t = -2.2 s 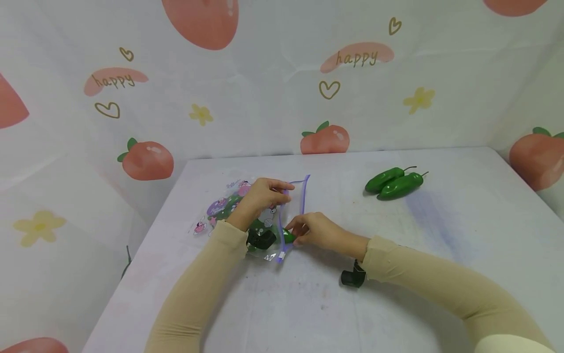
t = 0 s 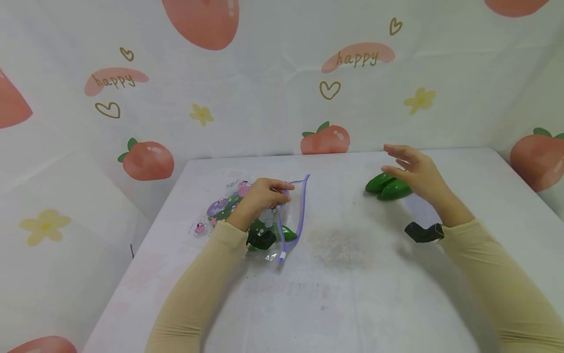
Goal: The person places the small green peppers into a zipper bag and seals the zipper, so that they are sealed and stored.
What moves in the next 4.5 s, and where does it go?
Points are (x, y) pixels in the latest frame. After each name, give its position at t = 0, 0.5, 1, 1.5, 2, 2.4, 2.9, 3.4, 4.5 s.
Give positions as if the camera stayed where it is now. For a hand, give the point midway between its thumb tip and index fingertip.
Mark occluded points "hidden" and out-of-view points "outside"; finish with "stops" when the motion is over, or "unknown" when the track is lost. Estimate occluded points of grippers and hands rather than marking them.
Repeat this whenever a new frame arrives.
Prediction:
right hand: (382, 158) (400, 163) (405, 175) (405, 184) (405, 189) (405, 192) (405, 194) (407, 192) (399, 190)

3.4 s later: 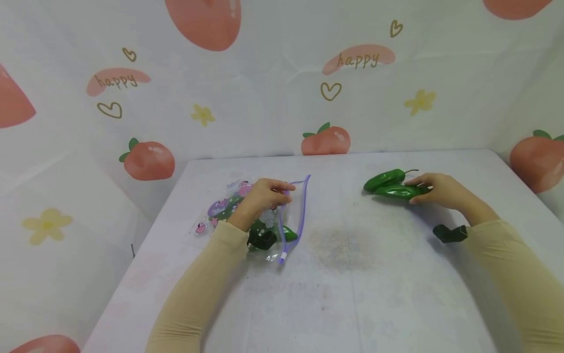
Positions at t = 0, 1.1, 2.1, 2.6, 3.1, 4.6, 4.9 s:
small green pepper: (401, 192) (394, 189) (376, 191) (367, 193) (359, 196) (332, 214) (328, 219)
right hand: (407, 193) (400, 191) (383, 193) (375, 195) (365, 198) (338, 217) (333, 222)

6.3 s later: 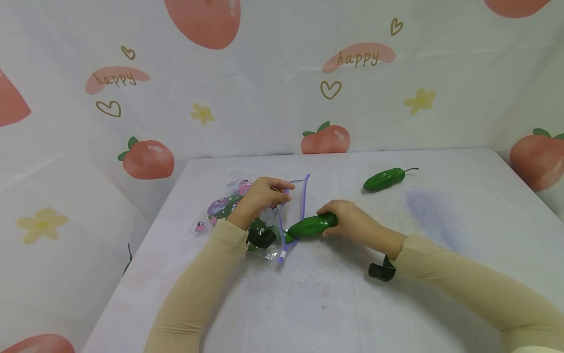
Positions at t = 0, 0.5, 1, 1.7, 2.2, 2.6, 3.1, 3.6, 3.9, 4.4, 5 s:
small green pepper: (312, 227) (305, 228) (299, 228) (291, 225) (289, 224) (287, 224) (284, 225) stops
right hand: (319, 226) (314, 228) (308, 231) (303, 229) (300, 232) (296, 230) (292, 229) (288, 229) (287, 228) (285, 228) (287, 224)

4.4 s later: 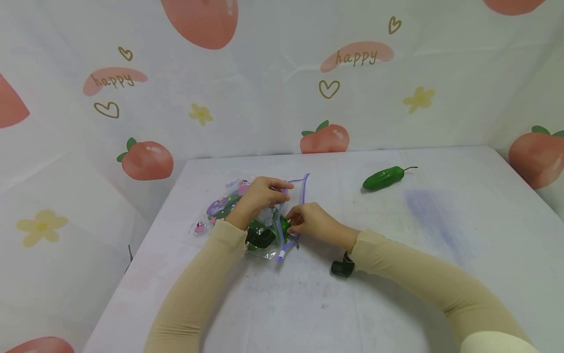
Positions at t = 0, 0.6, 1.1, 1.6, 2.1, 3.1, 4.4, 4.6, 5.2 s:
small green pepper: (383, 177) (383, 177) (383, 177) (383, 177) (383, 177) (379, 179) (374, 171) (371, 171) (363, 170)
right hand: (285, 228) (287, 224) (306, 200) (338, 172) (364, 163) (383, 173) (376, 171) (376, 172) (374, 175)

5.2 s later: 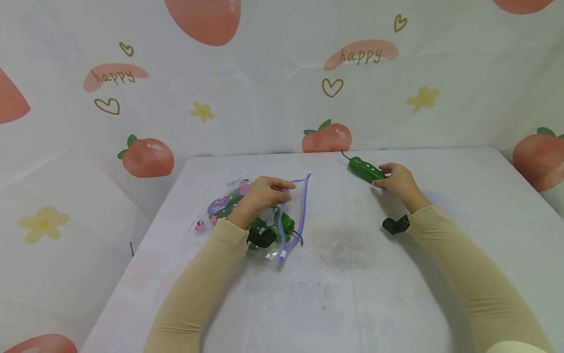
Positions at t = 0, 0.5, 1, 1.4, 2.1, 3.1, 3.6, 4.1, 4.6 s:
small green pepper: (367, 171) (367, 171) (367, 171) (366, 170) (368, 170) (364, 177) (362, 183) (358, 192) (353, 202)
right hand: (377, 175) (376, 176) (377, 177) (377, 175) (379, 174) (376, 180) (373, 187) (370, 195) (364, 205)

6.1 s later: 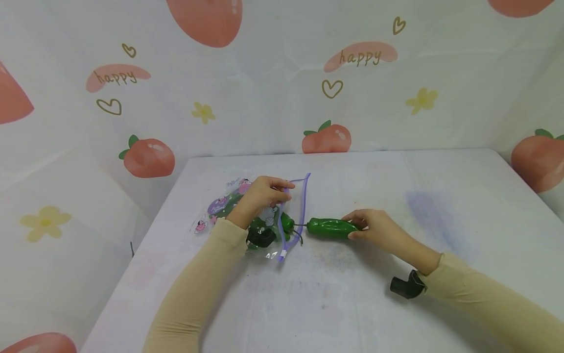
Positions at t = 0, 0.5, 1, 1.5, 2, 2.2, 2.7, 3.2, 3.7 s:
small green pepper: (333, 228) (328, 231) (321, 231) (316, 231) (311, 229) (308, 226) (303, 226) (298, 225) (296, 225)
right hand: (344, 231) (339, 233) (331, 231) (326, 231) (322, 229) (318, 227) (312, 227) (306, 227) (304, 227)

